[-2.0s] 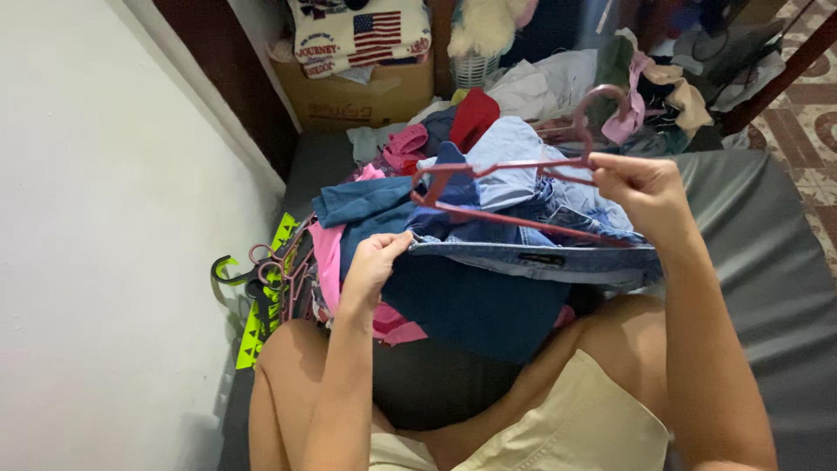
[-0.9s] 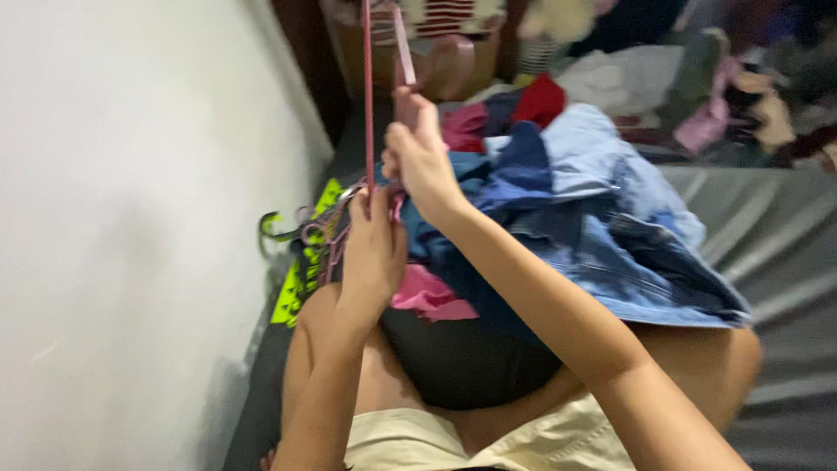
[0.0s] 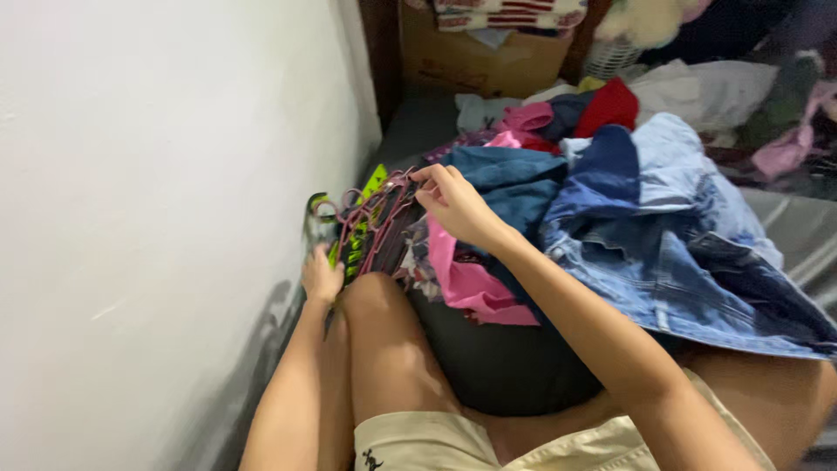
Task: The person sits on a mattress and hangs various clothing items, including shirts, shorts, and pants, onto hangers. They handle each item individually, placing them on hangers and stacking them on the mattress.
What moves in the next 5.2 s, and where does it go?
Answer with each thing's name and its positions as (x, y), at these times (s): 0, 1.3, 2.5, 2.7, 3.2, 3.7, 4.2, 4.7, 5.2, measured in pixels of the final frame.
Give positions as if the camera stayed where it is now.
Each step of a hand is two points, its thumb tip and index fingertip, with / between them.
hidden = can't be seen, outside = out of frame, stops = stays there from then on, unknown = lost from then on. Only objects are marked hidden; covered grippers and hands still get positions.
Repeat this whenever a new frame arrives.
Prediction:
blue denim shorts: (667, 249) outside (529, 236) (494, 217) (471, 38) (474, 110) stops
pile of teal and pink clothes: (504, 222) (504, 222) (535, 272) (504, 252) (481, 85) (494, 149) stops
blue and white striped shirt: hidden hidden hidden hidden hidden (698, 155) (698, 155) (698, 155) (729, 159)
left hand: (340, 260)/(328, 245) (699, 181)/(684, 124) (464, 234)/(452, 215) (432, 222)/(443, 223) (398, 28)/(391, 36) (502, 178)/(484, 165) (585, 179)/(569, 170) (580, 183)/(563, 183) (578, 183)/(562, 187)
right hand: (423, 194)/(421, 178) outside (623, 211)/(596, 228) (588, 191)/(564, 208) (582, 11)/(554, 25) (541, 171)/(549, 159) (692, 158)/(699, 151) (673, 225)/(665, 202) (682, 204)/(684, 197)

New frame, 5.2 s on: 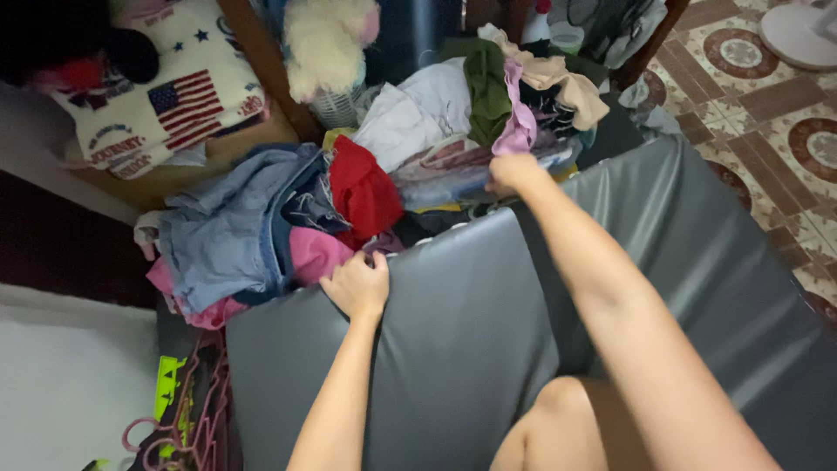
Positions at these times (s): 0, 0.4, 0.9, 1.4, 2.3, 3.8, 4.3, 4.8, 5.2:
blue and white striped shirt: (471, 187) (507, 189) (518, 319) outside outside outside (407, 416) outside outside
black plastic hanger: hidden (487, 199) (475, 266) outside outside outside (136, 438) outside hidden
left hand: (376, 254)/(366, 262) (380, 254)/(370, 256) (391, 275)/(355, 239) (337, 295)/(334, 280) outside (361, 399)/(363, 392) (370, 395)/(366, 377) (255, 416)/(254, 391) (347, 439)/(304, 361)
right hand: (491, 195)/(491, 183) (499, 203)/(498, 181) (489, 264)/(494, 251) (469, 386)/(496, 353) (395, 421)/(400, 398) (159, 374)/(132, 364) (122, 427)/(106, 430) (202, 449)/(222, 408) (338, 316)/(328, 312)

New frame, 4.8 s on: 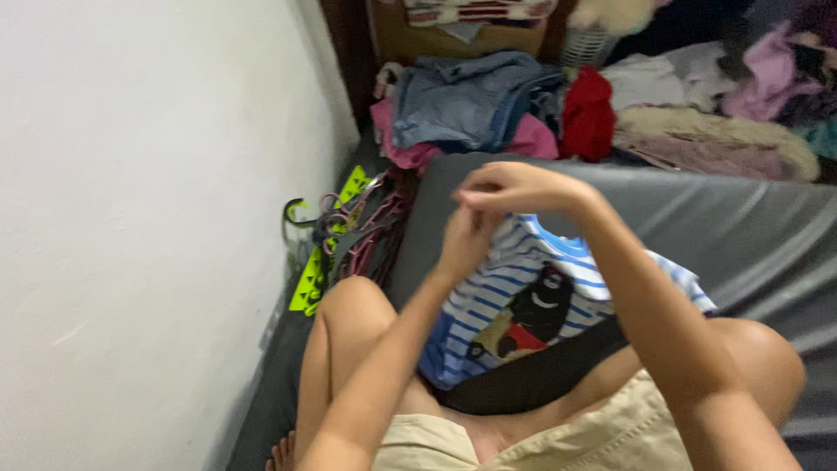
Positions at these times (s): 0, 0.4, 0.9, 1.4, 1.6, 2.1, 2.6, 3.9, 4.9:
blue and white striped shirt: (530, 298) (584, 236) (544, 180) (536, 106) (514, 111) stops
pink patterned shirt: (706, 157) (706, 157) (706, 157) (706, 157) (706, 157) (706, 157) (745, 135) outside (602, 298)
white hanger with metal hook: hidden hidden hidden hidden hidden (638, 180) (670, 171) (791, 235) (601, 220)
left hand: (495, 207)/(497, 193) (580, 242)/(569, 180) (535, 132)/(545, 145) (524, 53)/(528, 36) (525, 103)/(522, 66) (599, 181)/(584, 155) (592, 184)/(580, 170) (601, 196)/(612, 164) (449, 209)/(440, 212)
right hand: (464, 201)/(467, 192) (632, 154)/(614, 153) (712, 135)/(699, 121) (693, 155)/(675, 150) (693, 162)/(681, 157) (660, 201)/(656, 191) (676, 177)/(681, 168) (815, 248)/(808, 248) (684, 226)/(685, 222)

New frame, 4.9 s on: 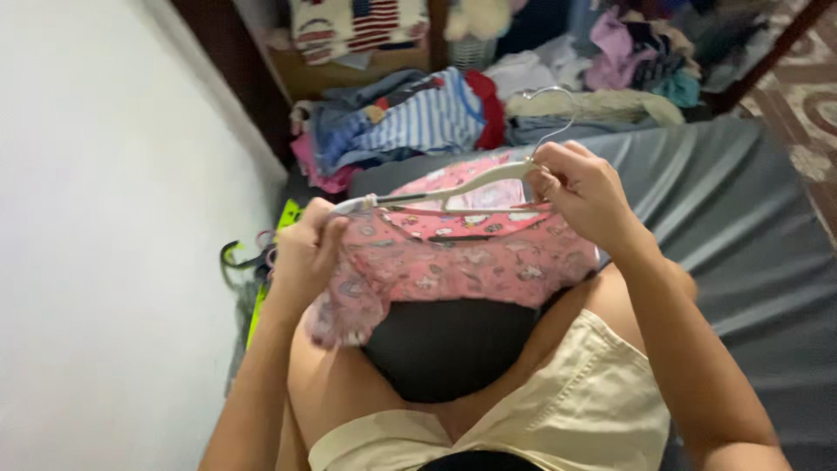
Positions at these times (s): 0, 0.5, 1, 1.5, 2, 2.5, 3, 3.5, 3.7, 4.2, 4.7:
pink patterned shirt: (458, 249) (427, 270) (435, 253) (433, 250) (427, 234) (427, 234) (427, 234) (427, 234) (429, 235) (448, 228) (535, 204)
white hanger with metal hook: (477, 190) (494, 181) (609, 113) (650, 127) (563, 139) (366, 152) (255, 227) (296, 262) (287, 274) (307, 228) (307, 228)
left hand: (344, 216)/(339, 221) (351, 266)/(335, 261) (444, 232)/(445, 229) (467, 264)/(465, 247) (468, 236)/(471, 196) (272, 198)/(212, 167) (229, 286)/(235, 290) (265, 304)/(255, 308) (290, 261)/(276, 256) (481, 258)/(476, 201) (452, 228)/(464, 214)
right hand: (536, 176)/(536, 172) (554, 159)/(549, 155) (621, 137)/(621, 135) (660, 157)/(663, 153) (583, 170)/(582, 164) (408, 123)/(403, 121) (281, 191)/(265, 164) (398, 214)/(392, 185) (459, 237)/(447, 193) (522, 180)/(524, 177) (650, 90)/(643, 97)

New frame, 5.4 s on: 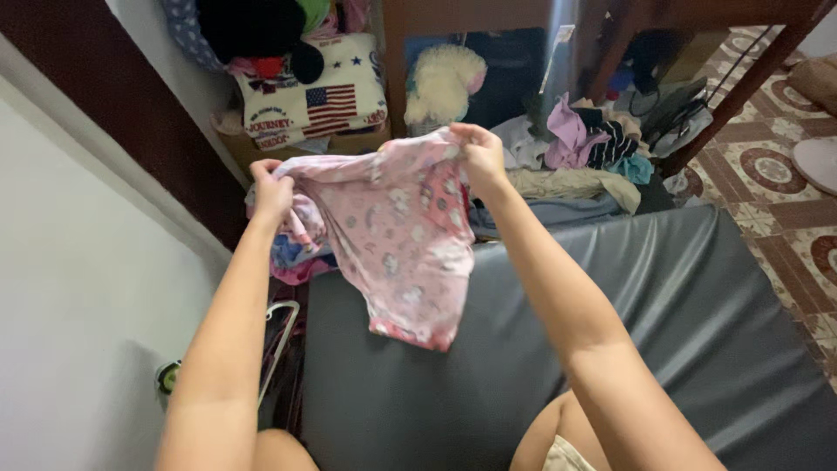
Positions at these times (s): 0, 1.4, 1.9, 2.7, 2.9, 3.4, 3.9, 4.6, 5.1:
pink patterned shirt: (392, 229) (354, 214) stops
cream garment with elastic opening: (569, 186) (569, 186) (569, 186) (544, 173) (549, 164) (613, 184) (631, 243) (537, 301) (432, 397)
white hanger with metal hook: hidden hidden hidden hidden hidden (587, 211) (597, 248) (530, 275) (431, 322)
left hand: (286, 180)/(276, 164) (490, 249)/(480, 232) (489, 251)/(482, 238) (485, 251)/(478, 239) (485, 251)/(478, 239) (487, 253)/(470, 232) (468, 260)/(463, 238) (403, 260)/(404, 243) (266, 331)/(282, 314)
right hand: (459, 145)/(453, 126) (548, 214)/(549, 203) (528, 194)/(528, 172) (525, 190)/(524, 182) (526, 193)/(525, 186) (570, 233)/(576, 232) (574, 289)/(584, 280) (569, 271)/(589, 288) (479, 311)/(493, 323)

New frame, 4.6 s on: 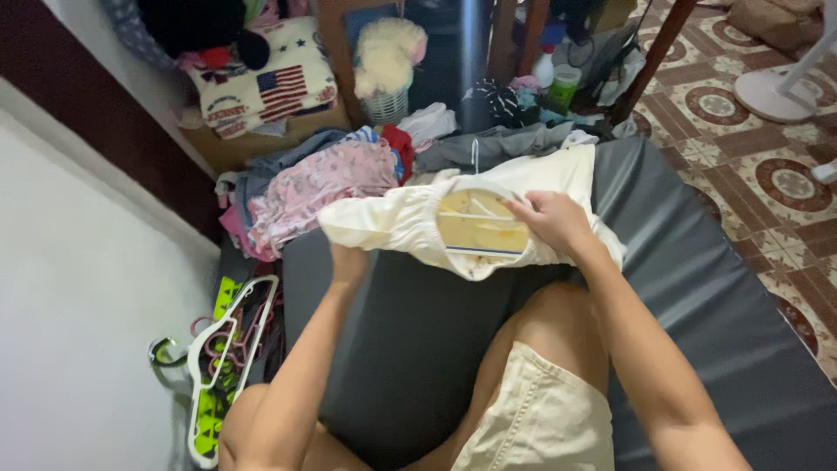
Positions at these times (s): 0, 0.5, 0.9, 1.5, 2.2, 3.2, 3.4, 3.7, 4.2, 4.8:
cream garment with elastic opening: (471, 225) (377, 280) (362, 289) (383, 276) (376, 269) (411, 260) (397, 258) stops
white hanger with metal hook: (477, 216) (387, 259) (373, 253) (390, 248) (415, 225) (408, 150) (362, 174) (248, 245) (224, 344) (226, 359)
left hand: (364, 220)/(363, 204) (243, 292)/(256, 278) (239, 327)/(234, 321) (322, 273)/(309, 257) (254, 278)/(267, 264) (409, 286)/(395, 268) (330, 292)/(334, 281) (227, 347)/(195, 333) (177, 407)/(188, 400) (262, 338)/(246, 323)
right hand: (509, 206)/(530, 221) (425, 243)/(442, 254) (412, 236)/(422, 221) (421, 230)/(420, 214) (459, 215)/(458, 211) (432, 164)/(434, 155) (397, 172)/(397, 161) (284, 224)/(286, 213) (246, 276)/(243, 261) (396, 220)/(390, 198)

